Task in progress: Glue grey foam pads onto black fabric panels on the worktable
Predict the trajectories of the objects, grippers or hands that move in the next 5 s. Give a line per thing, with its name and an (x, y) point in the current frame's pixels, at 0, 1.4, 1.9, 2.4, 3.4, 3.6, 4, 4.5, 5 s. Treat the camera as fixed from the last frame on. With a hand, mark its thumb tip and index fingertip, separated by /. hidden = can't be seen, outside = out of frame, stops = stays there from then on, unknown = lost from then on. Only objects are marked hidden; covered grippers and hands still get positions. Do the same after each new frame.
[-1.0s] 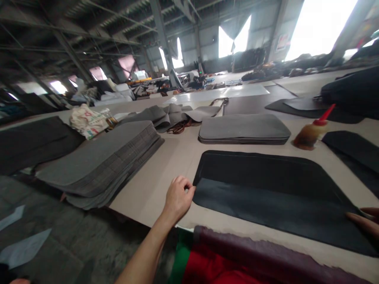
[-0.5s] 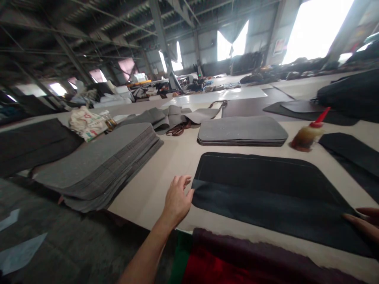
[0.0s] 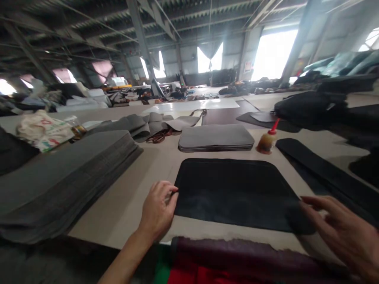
black fabric panel: (236, 192) (226, 194) stops
glue bottle with red nozzle: (267, 141) (267, 141) (260, 148) (250, 157) (197, 199) (195, 199) (188, 195) stops
left hand: (177, 192)/(179, 191) (175, 212)/(183, 198) unknown
right hand: (299, 208)/(299, 201) (288, 161)/(291, 154) unknown

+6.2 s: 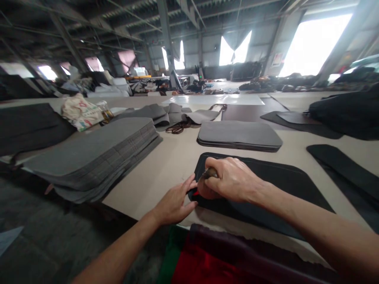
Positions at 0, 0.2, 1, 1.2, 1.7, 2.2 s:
glue bottle with red nozzle: (207, 185) (209, 185) (213, 185) (221, 185) (262, 195) (338, 217)
right hand: (213, 180)/(213, 177) (215, 180)/(215, 178) (219, 181)/(220, 178) (226, 181)/(227, 179) (267, 187)/(269, 187) (348, 210)/(346, 209)

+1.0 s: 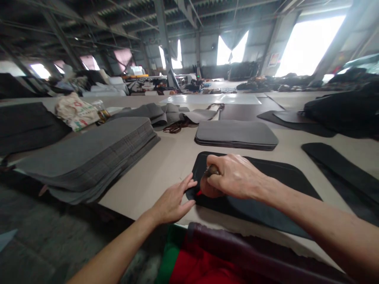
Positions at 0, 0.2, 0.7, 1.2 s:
glue bottle with red nozzle: (210, 183) (219, 184) (259, 192) (331, 212)
right hand: (216, 179)/(218, 177) (223, 179)/(224, 177) (263, 185)/(266, 185) (341, 206)/(339, 205)

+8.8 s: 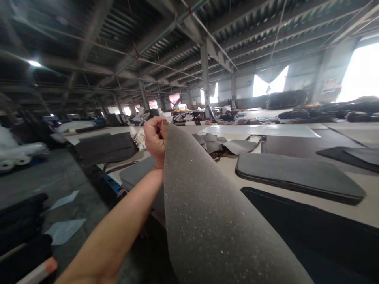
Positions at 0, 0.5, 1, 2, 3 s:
grey foam pad: (219, 221) (252, 196) (280, 257) (308, 208) (303, 238)
left hand: (164, 122)/(163, 121) (187, 167)/(187, 166) (195, 282)/(191, 262) (230, 199)/(224, 196) (243, 216)/(232, 217)

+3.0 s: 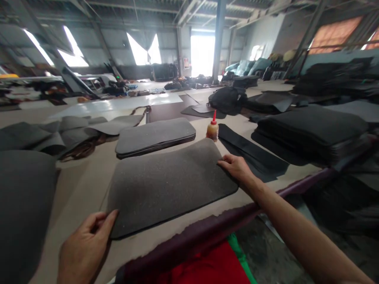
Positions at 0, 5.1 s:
grey foam pad: (169, 185) (196, 160)

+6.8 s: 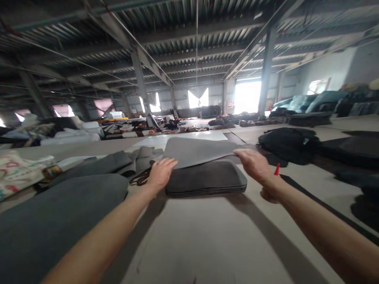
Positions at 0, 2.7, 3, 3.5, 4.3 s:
grey foam pad: (203, 151) (205, 177) stops
right hand: (243, 158)/(234, 155) outside outside outside outside

